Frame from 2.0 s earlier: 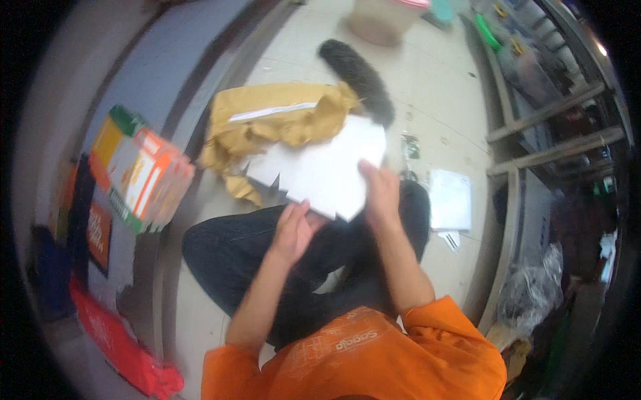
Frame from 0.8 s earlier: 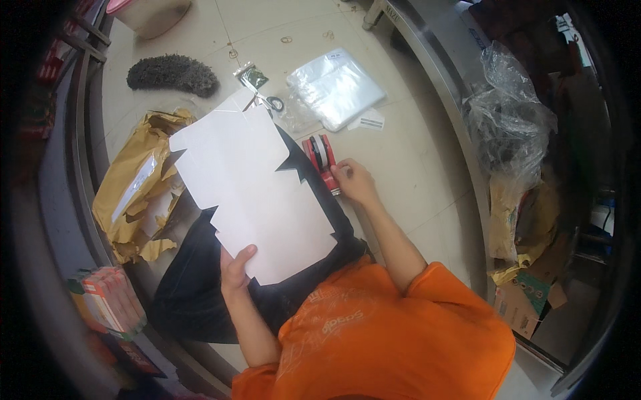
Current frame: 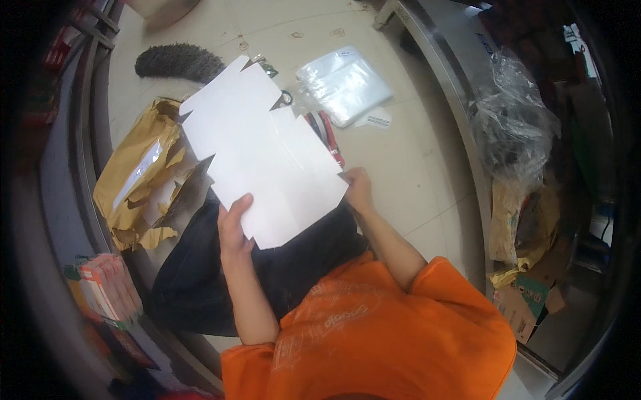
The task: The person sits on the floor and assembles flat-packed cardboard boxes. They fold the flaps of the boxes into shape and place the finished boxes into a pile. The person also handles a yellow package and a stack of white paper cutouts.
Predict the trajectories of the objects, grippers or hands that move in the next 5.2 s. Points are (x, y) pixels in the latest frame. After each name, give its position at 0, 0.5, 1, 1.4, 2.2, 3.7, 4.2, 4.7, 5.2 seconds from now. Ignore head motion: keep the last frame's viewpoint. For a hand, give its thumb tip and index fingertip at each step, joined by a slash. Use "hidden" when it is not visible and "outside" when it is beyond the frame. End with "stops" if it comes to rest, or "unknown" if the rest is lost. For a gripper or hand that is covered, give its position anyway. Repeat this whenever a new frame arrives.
bundle of flat printed box blanks: (262, 155) (258, 149) (266, 156) (270, 159) (280, 164) (262, 154) (262, 146) (262, 146) (270, 149)
left hand: (247, 198)/(243, 178) (253, 188)/(248, 173) (246, 186)/(249, 172) (242, 188)/(252, 176) (318, 202)/(305, 188) (241, 191)/(245, 177) (249, 178)/(251, 166) (248, 178)/(253, 167) (241, 173)/(255, 165)
right hand: (344, 178)/(344, 176) (319, 218)/(320, 227) (314, 226)/(314, 229) (318, 231)/(320, 240) (367, 182)/(351, 176) (343, 177)/(341, 177) (363, 201)/(355, 212) (309, 202)/(318, 223) (310, 211)/(308, 203)

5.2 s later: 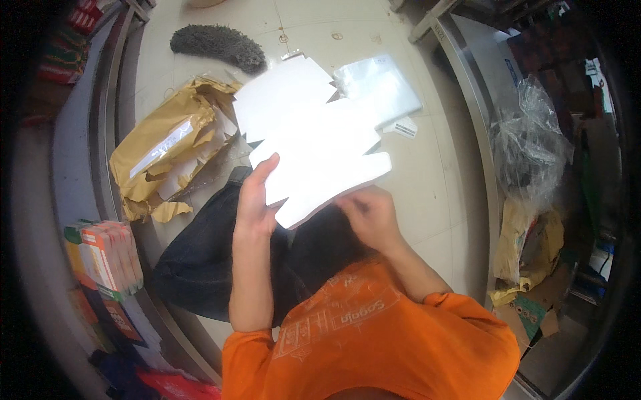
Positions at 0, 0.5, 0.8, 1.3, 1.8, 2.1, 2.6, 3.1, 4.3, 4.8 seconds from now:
bundle of flat printed box blanks: (309, 138) (313, 145) (313, 143) (286, 201) (146, 184) (166, 250) (137, 276) (159, 195) (87, 268) (89, 267)
left hand: (277, 157)/(290, 152) (278, 160)/(294, 152) (279, 160)/(295, 154) (278, 230)/(290, 217) (211, 270)/(192, 233) (222, 287)/(208, 263) (191, 305)/(179, 280) (110, 266)/(93, 265) (94, 289)/(94, 274) (100, 285)/(100, 275)
right hand: (339, 203)/(337, 196) (360, 204)/(354, 189) (337, 211)/(338, 184) (340, 129)/(340, 102) (200, 168)/(211, 153) (186, 187)/(194, 185) (191, 232)/(180, 194) (225, 186)/(209, 145) (87, 225)/(99, 209) (92, 226)/(100, 220)

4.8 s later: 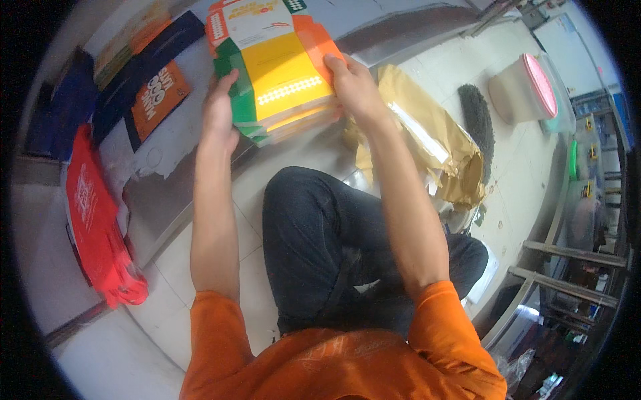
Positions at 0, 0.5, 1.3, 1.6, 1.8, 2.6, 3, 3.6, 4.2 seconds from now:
bundle of flat printed box blanks: hidden hidden (372, 152) (378, 150) (436, 210) (453, 290) (429, 266) (430, 267) (437, 276)
torn yellow paper package with white label: (426, 140) (426, 140) (426, 140) (426, 140) (426, 140) (434, 167) (500, 140) (525, 200) (525, 200)
left hand: (232, 68)/(237, 62) (202, 89)/(222, 81) (292, 183)/(292, 178) (310, 189)/(305, 175) (369, 180)/(330, 147) (514, 179)/(500, 166) (541, 196)/(545, 184) (432, 233)/(425, 225) (418, 247)/(416, 239)
right hand: (330, 56)/(322, 60) (341, 63)/(320, 74) (410, 160)/(415, 165) (422, 154)/(418, 148) (464, 245)/(465, 230) (453, 343)/(456, 325) (423, 324)/(433, 303) (448, 308)/(451, 294) (466, 301)/(470, 294)

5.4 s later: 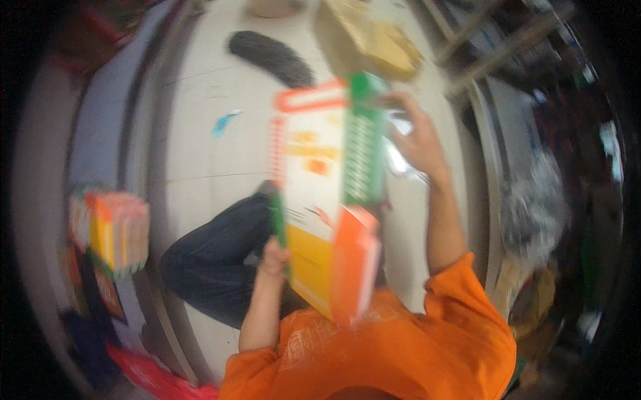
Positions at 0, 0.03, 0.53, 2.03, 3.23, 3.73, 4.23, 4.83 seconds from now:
bundle of flat printed box blanks: (325, 200) (314, 193) (309, 175) (331, 167) (321, 168) (336, 178) (337, 190) (323, 184)
left hand: (289, 250)/(299, 224) (283, 248)/(291, 220) (292, 215)/(288, 202) (317, 191)/(309, 178) (295, 195)/(305, 195) (357, 291)/(357, 287) (296, 220)/(298, 198) (284, 228)/(290, 210)
right hand: (384, 127)/(387, 106) (389, 129)/(395, 116) (378, 197)/(373, 207) (353, 228)/(355, 250) (318, 199)/(329, 186) (402, 192)/(403, 172) (372, 121)/(367, 110) (377, 202)/(370, 206)

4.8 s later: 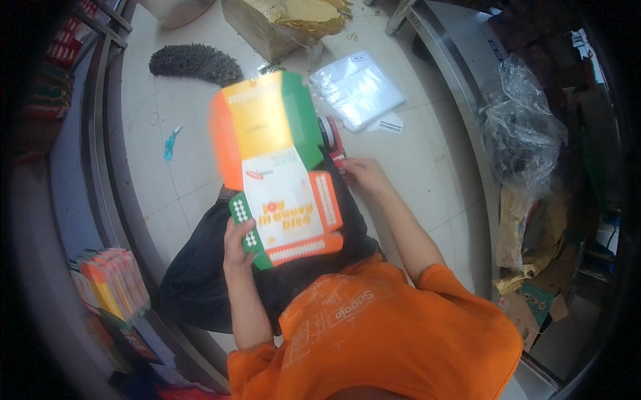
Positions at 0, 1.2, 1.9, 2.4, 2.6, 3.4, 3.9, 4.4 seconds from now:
bundle of flat printed box blanks: (275, 165) (287, 133) (296, 134) (321, 111) (324, 109) (111, 204) (111, 233) (109, 247)
left hand: (251, 223)/(253, 202) (262, 174)/(265, 157) (258, 170)/(266, 158) (263, 166)/(282, 152) (265, 169)/(286, 154) (84, 292)/(87, 283) (93, 292)/(92, 302) (89, 289)/(89, 308)
right hand: (343, 163)/(339, 169) (329, 201)/(327, 206) (322, 202)/(323, 201) (317, 169)/(320, 165) (308, 137)/(311, 127) (72, 206)/(70, 194) (84, 238)/(92, 227) (109, 203)/(113, 181)

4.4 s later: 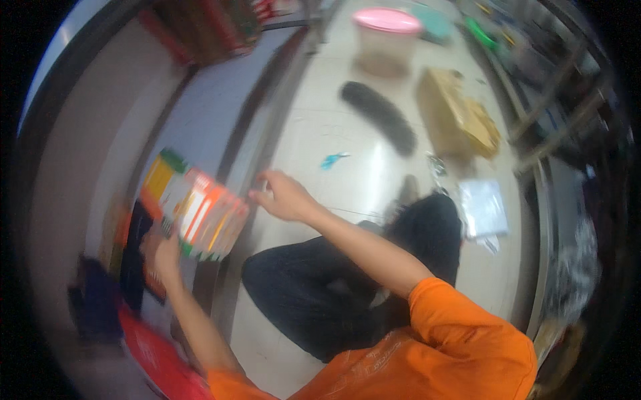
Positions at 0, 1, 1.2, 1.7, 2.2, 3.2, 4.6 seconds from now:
grey cloth rag: hidden (533, 387) hidden (445, 280) (446, 269) stops
left hand: (175, 226)/(158, 234) (318, 244)/(316, 245) (306, 241)/(305, 243) (308, 242)/(308, 244) (306, 243)/(305, 246) (299, 241)/(300, 245) (299, 239)/(300, 241)
right hand: (253, 194)/(262, 180) (537, 391)/(536, 397) unknown

